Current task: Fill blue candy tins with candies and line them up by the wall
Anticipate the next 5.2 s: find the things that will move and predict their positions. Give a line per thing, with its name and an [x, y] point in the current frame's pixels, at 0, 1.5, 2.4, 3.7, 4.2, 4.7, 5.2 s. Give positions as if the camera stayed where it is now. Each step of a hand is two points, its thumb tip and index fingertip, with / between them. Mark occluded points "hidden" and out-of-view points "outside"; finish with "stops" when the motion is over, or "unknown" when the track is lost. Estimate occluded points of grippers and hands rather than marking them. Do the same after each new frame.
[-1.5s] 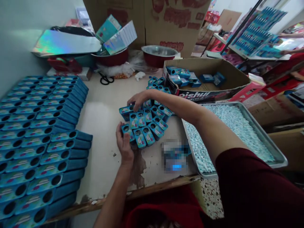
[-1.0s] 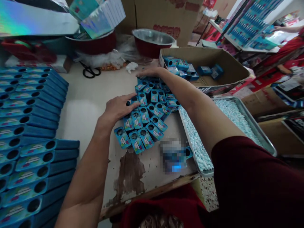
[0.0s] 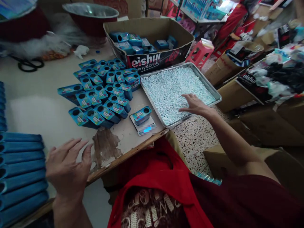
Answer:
left hand: [94, 145]/[92, 141] [124, 134]/[121, 126] [127, 126]/[127, 124] stops
right hand: [178, 110]/[179, 96] [160, 90]/[169, 91] [145, 76]/[145, 94] [144, 109]/[141, 108] [166, 96]/[167, 92] [164, 106]/[162, 104] [163, 109]/[167, 104]

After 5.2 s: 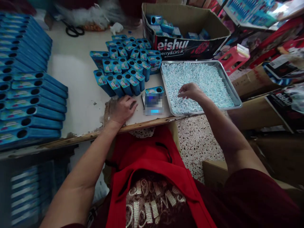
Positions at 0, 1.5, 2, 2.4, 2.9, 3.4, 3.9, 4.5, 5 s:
right hand: [175, 99]/[180, 94] [165, 84]/[159, 83] [164, 85]/[157, 85] [159, 85]/[153, 86] [158, 83]/[156, 83] [181, 104]/[177, 101] [178, 95]/[181, 92] [157, 93]/[156, 87] [150, 89]/[156, 84]

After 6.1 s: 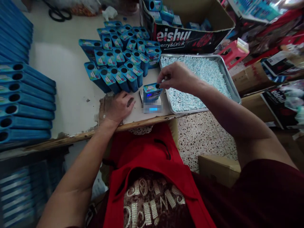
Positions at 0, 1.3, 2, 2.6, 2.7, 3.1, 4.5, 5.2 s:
blue candy tin: [152, 92] [152, 92] [152, 92] [152, 92] [152, 92] [152, 92] outside [20, 64]
left hand: [133, 101]/[133, 99] [132, 101]/[133, 99] [133, 100]/[134, 100] [134, 100]/[134, 99] [133, 100]/[133, 99] [132, 101]/[132, 99] outside [47, 71]/[54, 64]
right hand: [155, 88]/[157, 85] [181, 94]/[182, 92] [158, 89]/[158, 85] [175, 67]/[179, 68] [182, 79]/[185, 79] [170, 84]/[174, 82] [120, 85]/[111, 67] [111, 90]/[102, 73]

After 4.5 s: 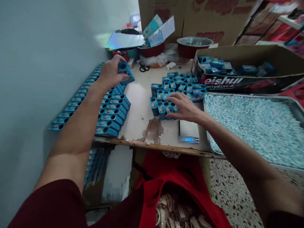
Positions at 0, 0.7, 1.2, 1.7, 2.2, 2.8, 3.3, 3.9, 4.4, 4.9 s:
blue candy tin: [125, 72] [124, 96] [127, 101] [124, 97] stops
blue candy tin: [154, 106] [154, 106] [151, 113] [191, 127] stops
left hand: [127, 74]/[122, 62] [129, 98]/[132, 94] [130, 98]/[131, 94] unknown
right hand: [167, 114]/[164, 101] [158, 115]/[156, 103] [158, 113]/[161, 110] [202, 124]/[205, 121] [216, 121]/[217, 111] [224, 125]/[225, 127] [221, 118]/[224, 122] [214, 118]/[217, 119] [199, 122]/[200, 119] [196, 122]/[196, 121]

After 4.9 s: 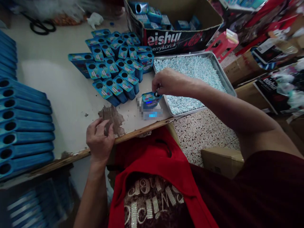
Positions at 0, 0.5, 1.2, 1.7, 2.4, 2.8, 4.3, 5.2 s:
blue candy tin: [151, 100] [151, 100] [151, 100] [151, 100] [157, 96] outside hidden hidden
left hand: [111, 124]/[109, 120] [111, 125]/[109, 122] [108, 124]/[108, 124] [108, 124]/[108, 123] [154, 97]/[158, 90] outside unknown
right hand: [154, 94]/[153, 93] [174, 97]/[169, 91] [177, 85]/[181, 85] [164, 91]/[166, 89] [172, 89]/[169, 87] [121, 98]/[104, 87] [176, 103]/[179, 92] [184, 83]/[187, 83]

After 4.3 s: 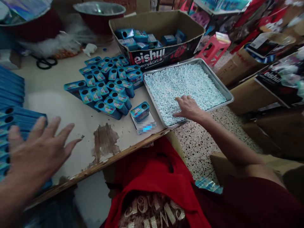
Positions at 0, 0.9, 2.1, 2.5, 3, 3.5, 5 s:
blue candy tin: [141, 112] [141, 112] [138, 112] [158, 90] [147, 91] [155, 92] [139, 110]
right hand: [171, 112]/[172, 101] [176, 92]/[178, 92] [162, 89]/[164, 90] [166, 83]/[162, 89] [163, 90]/[163, 89] [160, 84]/[160, 93] [162, 101]/[160, 99]

